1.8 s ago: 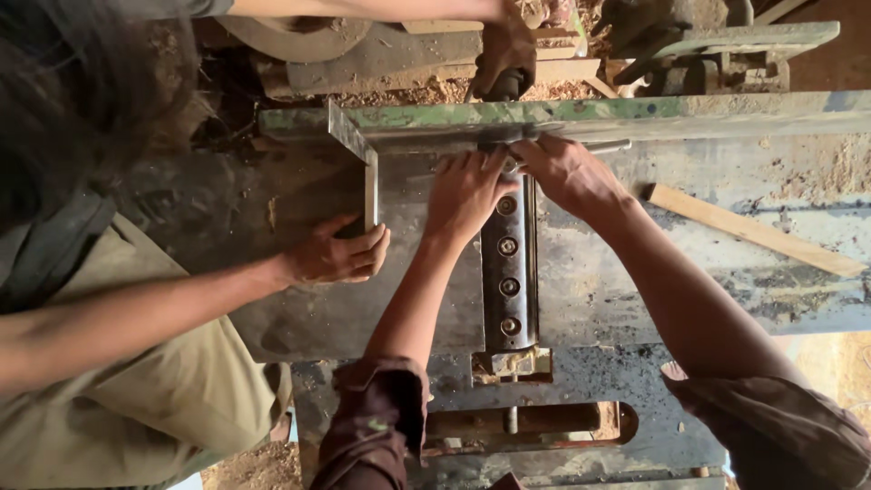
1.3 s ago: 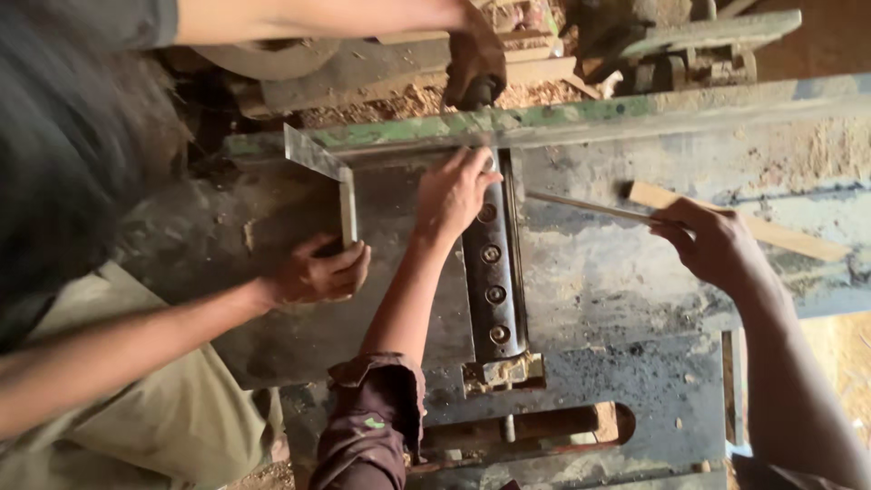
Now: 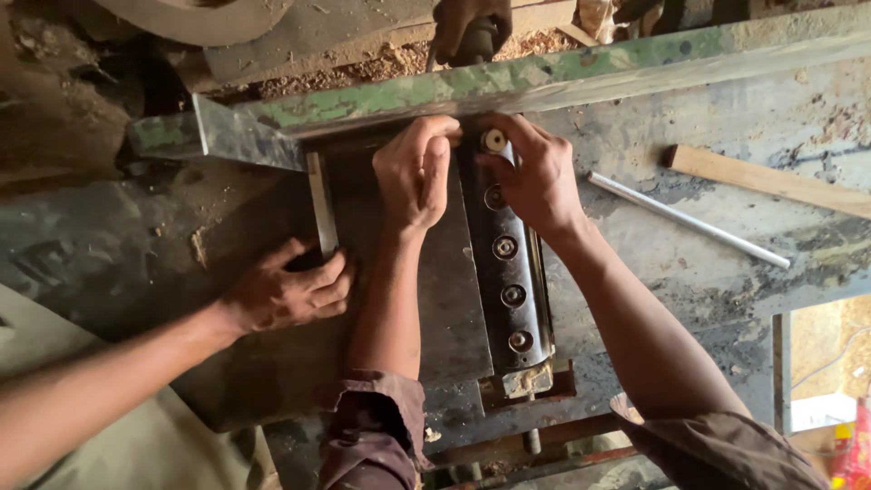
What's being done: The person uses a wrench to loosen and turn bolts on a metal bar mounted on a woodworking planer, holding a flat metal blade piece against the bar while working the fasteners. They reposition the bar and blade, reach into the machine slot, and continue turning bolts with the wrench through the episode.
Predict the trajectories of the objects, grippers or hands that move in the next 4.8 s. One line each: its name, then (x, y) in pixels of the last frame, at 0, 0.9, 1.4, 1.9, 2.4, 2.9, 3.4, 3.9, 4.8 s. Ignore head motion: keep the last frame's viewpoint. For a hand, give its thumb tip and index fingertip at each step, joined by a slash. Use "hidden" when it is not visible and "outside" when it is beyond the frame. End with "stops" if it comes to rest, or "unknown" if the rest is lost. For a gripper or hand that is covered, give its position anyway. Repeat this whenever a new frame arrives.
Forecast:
short steel wrench socket: (494, 140) (489, 145) (498, 141) (505, 137) (500, 145) (528, 261) (516, 253) (510, 250) (518, 255)
left hand: (442, 132)/(452, 123) (460, 149)/(452, 127) (463, 123)/(454, 128) (472, 127)/(463, 136) (477, 135)/(465, 139) (467, 138)/(468, 142) (454, 144)/(473, 143) (438, 141)/(471, 136) (442, 149)/(470, 142)
right hand: (478, 163)/(485, 121) (483, 168)/(491, 121) (481, 164)/(485, 119) (490, 148)/(491, 117) (486, 140)/(491, 119) (506, 265)/(518, 239) (518, 265)/(513, 251) (522, 263)/(511, 260) (489, 277)/(506, 263)

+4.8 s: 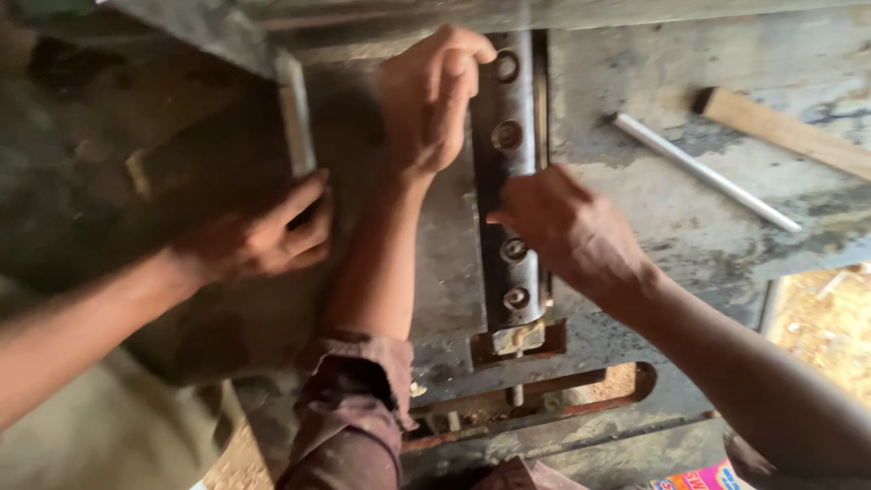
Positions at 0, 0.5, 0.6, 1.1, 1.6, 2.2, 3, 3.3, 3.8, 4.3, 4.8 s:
long steel wrench handle rod: (708, 171) (708, 171) (708, 171) (708, 171) (708, 171) (708, 171) (708, 171) (708, 171) (708, 171) (708, 171) (668, 192)
short steel wrench socket: (522, 200) (523, 203) (522, 201) (513, 209) (522, 257) (533, 259) (524, 258) (534, 259) (535, 180) (536, 76) (545, 107)
left hand: (459, 55)/(486, 55) (469, 50)/(483, 50) (470, 51)/(486, 55) (464, 53)/(484, 59) (488, 53)/(494, 57) (488, 47)/(492, 52) (508, 34)/(493, 61) (517, 37)/(495, 59) (535, 68)/(515, 71) (542, 116)/(559, 82) (529, 102)/(562, 112)
right hand: (491, 222)/(512, 207) (507, 219)/(541, 204) (510, 227)/(538, 193) (494, 208)/(497, 189) (528, 272)/(512, 264) (487, 277)/(549, 262) (504, 264)/(522, 240) (536, 273)/(513, 245) (537, 267)/(530, 251) (693, 179)/(731, 139) (686, 221)/(690, 209)

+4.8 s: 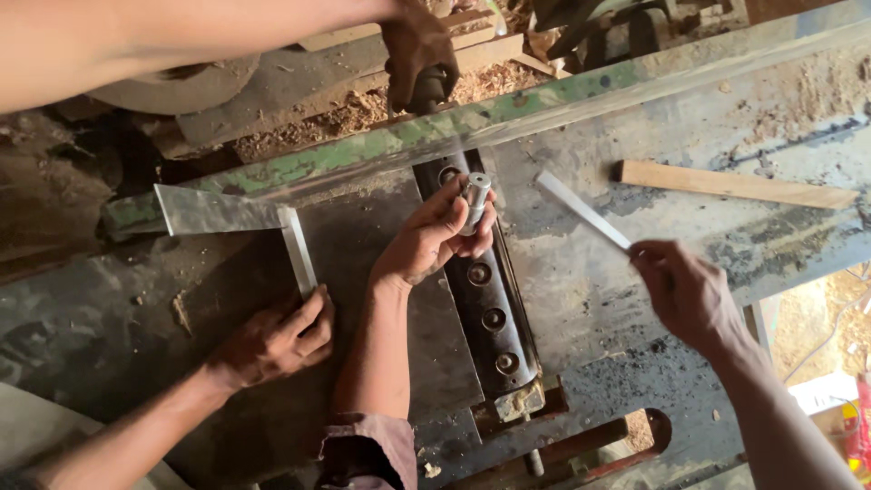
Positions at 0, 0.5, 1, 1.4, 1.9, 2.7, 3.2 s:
long steel wrench handle rod: (619, 241) (565, 250) (555, 252) (512, 183) (537, 164) (546, 162) (531, 215)
short steel wrench socket: (474, 200) (469, 205) (534, 247) (452, 197) (437, 182) (448, 191) (438, 193)
left hand: (458, 200)/(491, 200) (447, 204)/(488, 208) (530, 271)/(537, 262) (468, 209)/(456, 181) (438, 197)/(422, 190) (449, 194)/(451, 176) (433, 195)/(439, 183)
right hand: (642, 263)/(643, 252) (597, 268)/(589, 249) (574, 261)/(565, 246) (524, 188)/(520, 173) (536, 170)/(530, 162) (546, 173)/(552, 154) (528, 215)/(575, 227)

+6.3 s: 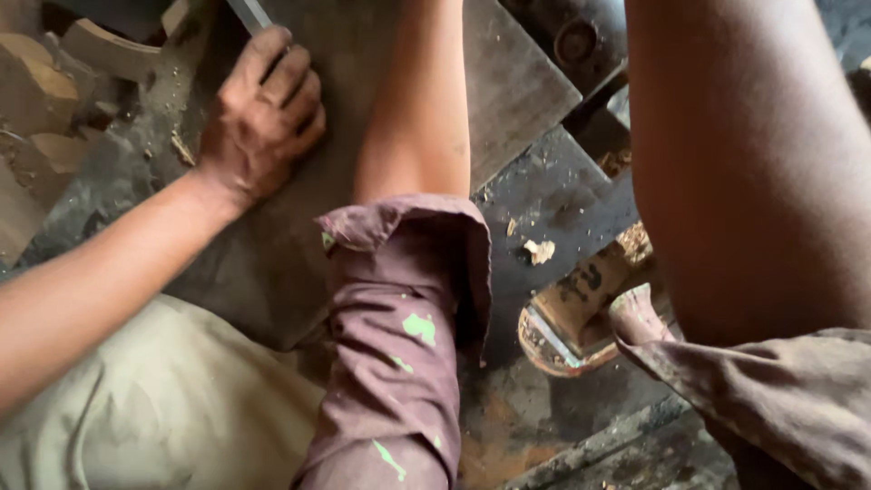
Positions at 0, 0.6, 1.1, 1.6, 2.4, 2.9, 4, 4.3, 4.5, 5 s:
left hand: (309, 108)/(333, 73) (317, 119)/(336, 87) (335, 125)/(347, 94) outside outside outside outside outside outside outside

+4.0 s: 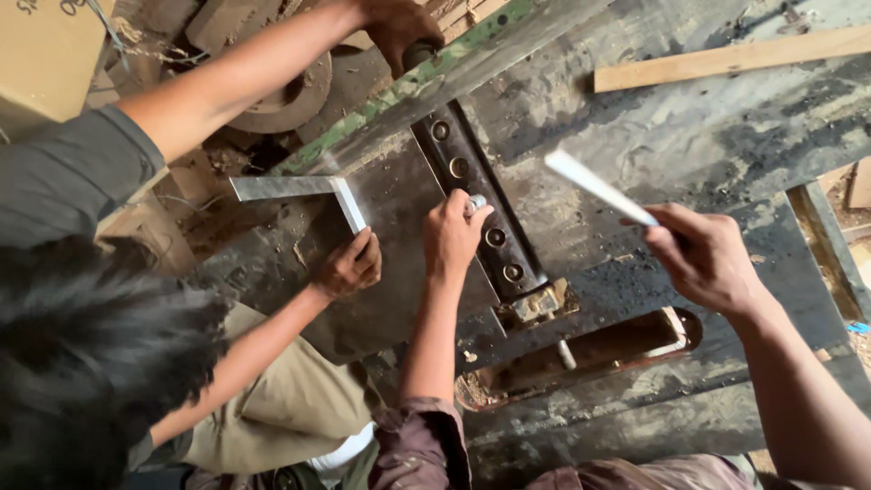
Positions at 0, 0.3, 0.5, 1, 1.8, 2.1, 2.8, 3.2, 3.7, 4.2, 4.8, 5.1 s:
long steel wrench handle rod: (642, 218) (626, 204) (632, 207) (634, 206) (560, 125) (570, 131) (573, 192) (574, 186) (551, 132) (517, 120) (512, 150) (504, 155)
short steel wrench socket: (474, 206) (472, 207) (471, 204) (471, 206) (475, 206) (475, 208) (478, 206) (478, 204) (458, 197) (474, 207) (479, 208) (482, 205)
left hand: (489, 205)/(467, 208) (487, 196)/(464, 211) (490, 201)/(463, 212) (482, 212)/(466, 196) (489, 217)/(471, 197) (494, 217)/(475, 201) (489, 220)/(477, 193) (489, 215)/(475, 201) (476, 204)/(455, 198) (488, 206)/(468, 208) (488, 211)/(470, 208) (499, 210)/(470, 192)
right hand: (642, 232)/(631, 220) (620, 219)/(620, 202) (625, 217)/(625, 200) (623, 216)/(626, 202) (557, 136)/(542, 129) (561, 153)/(562, 151) (542, 195)/(582, 187) (551, 195)/(582, 187) (532, 151)/(544, 142) (511, 153)/(521, 132) (509, 156)/(511, 146) (502, 173)/(501, 156)

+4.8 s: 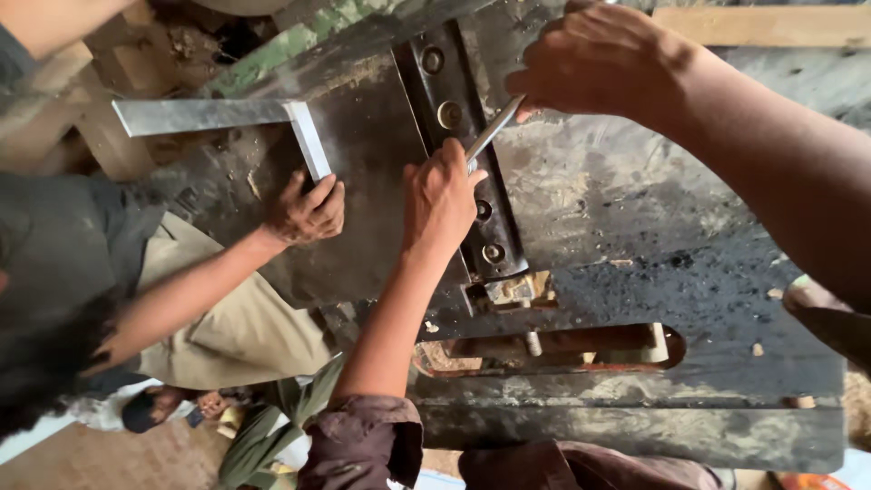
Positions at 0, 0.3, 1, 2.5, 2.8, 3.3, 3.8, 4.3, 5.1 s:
long steel wrench handle rod: (523, 98) (511, 105) (501, 89) (500, 266) (497, 272) (497, 266) (483, 291) (546, 236) (555, 113)
short steel wrench socket: (470, 165) (473, 164) (462, 167) hidden (426, 211) (439, 180) (452, 288) (488, 227) (483, 157)
left hand: (480, 170)/(459, 163) (493, 172)/(461, 145) (459, 102)/(434, 79) unknown
right hand: (516, 107)/(522, 93) (503, 129)/(507, 104) (500, 136)/(550, 101) (498, 274)/(520, 279) (513, 289)/(535, 300) (508, 294)/(531, 304) (529, 313)/(553, 311) (547, 243)/(579, 236) (542, 134)/(554, 119)

